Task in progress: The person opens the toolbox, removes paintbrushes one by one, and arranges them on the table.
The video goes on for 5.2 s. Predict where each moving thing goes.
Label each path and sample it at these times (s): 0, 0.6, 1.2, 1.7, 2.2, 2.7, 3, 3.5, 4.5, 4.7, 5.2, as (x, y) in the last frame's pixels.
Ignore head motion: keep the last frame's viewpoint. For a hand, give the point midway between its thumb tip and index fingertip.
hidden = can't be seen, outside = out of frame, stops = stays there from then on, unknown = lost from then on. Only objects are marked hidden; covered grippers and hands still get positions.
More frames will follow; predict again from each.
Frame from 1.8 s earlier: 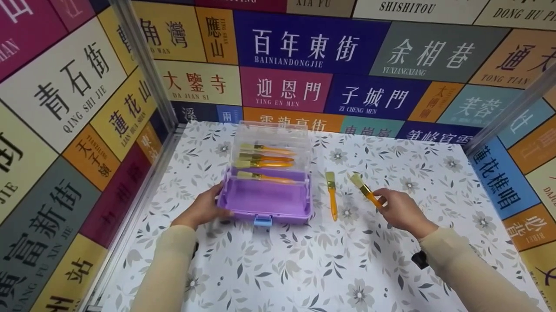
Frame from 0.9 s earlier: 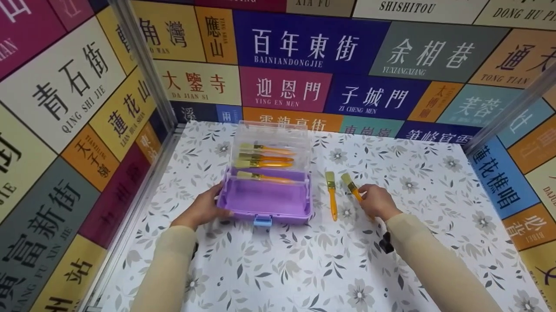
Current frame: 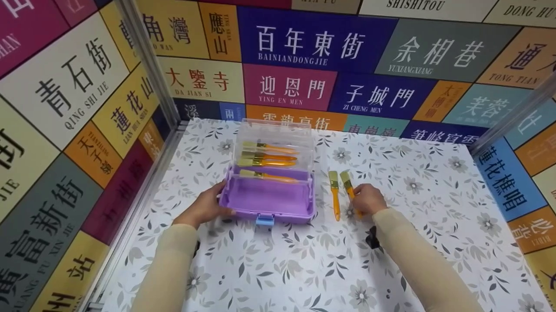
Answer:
right hand: (360, 195) (357, 198) (361, 198) (371, 194) (377, 191) (375, 190) (370, 191) (358, 192) (331, 167) (324, 164) (311, 155)

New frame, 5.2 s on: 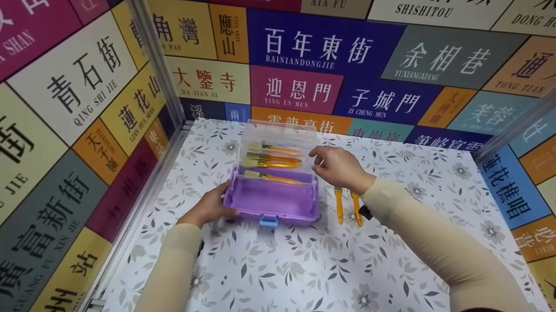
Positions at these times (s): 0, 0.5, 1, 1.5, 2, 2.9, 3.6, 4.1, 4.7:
orange-handled paintbrush: (273, 148) (273, 148) (273, 148) (273, 148) (272, 147) (272, 148) (276, 144) (299, 139) (355, 168)
right hand: (316, 158) (306, 151) (302, 145) (292, 144) (288, 148) (287, 147) (293, 144) (317, 143) (370, 175)

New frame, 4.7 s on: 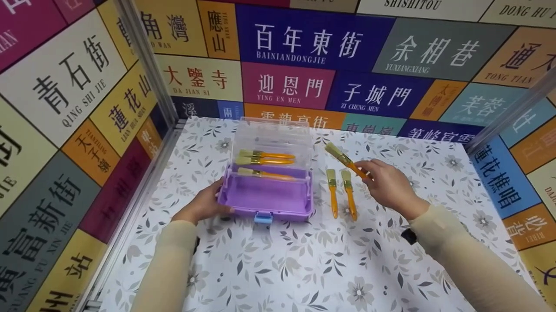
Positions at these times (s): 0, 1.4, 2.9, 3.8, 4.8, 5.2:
orange-handled paintbrush: (347, 162) (380, 185) (366, 191) stops
right hand: (363, 169) (391, 193) (374, 194) (372, 195) (377, 194) (383, 189)

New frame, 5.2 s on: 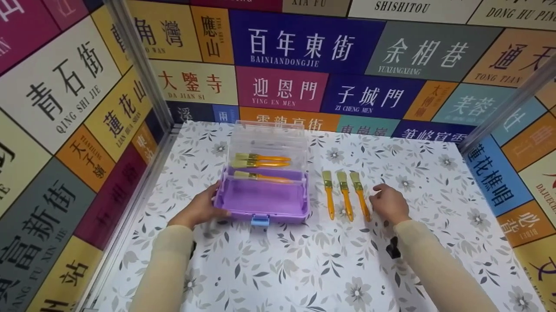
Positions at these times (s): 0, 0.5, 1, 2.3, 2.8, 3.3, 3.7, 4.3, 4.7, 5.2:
right hand: (378, 190) (378, 186) (361, 192) (287, 167) (278, 173) (277, 176) (277, 176) (278, 177) (276, 176) (274, 175)

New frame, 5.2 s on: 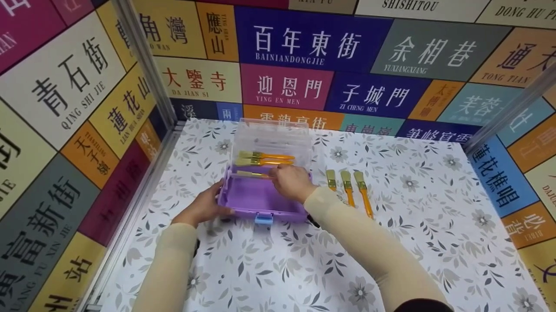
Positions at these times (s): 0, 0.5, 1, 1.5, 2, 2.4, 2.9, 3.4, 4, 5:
orange-handled paintbrush: (264, 176) (265, 173) (267, 168) (276, 161) (317, 170) (342, 189) (358, 204) (371, 206) (385, 199) (383, 194)
right hand: (278, 174) (279, 173) (282, 169) (294, 163) (332, 176) (357, 194) (372, 214) (385, 216) (395, 208) (392, 197)

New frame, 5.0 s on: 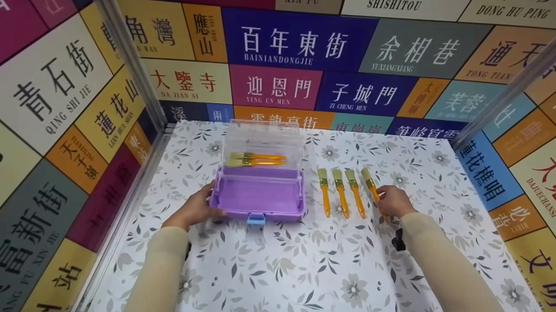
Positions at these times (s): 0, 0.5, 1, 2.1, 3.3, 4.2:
right hand: (382, 194) (379, 194) (378, 194) (380, 196) (366, 195) (347, 199)

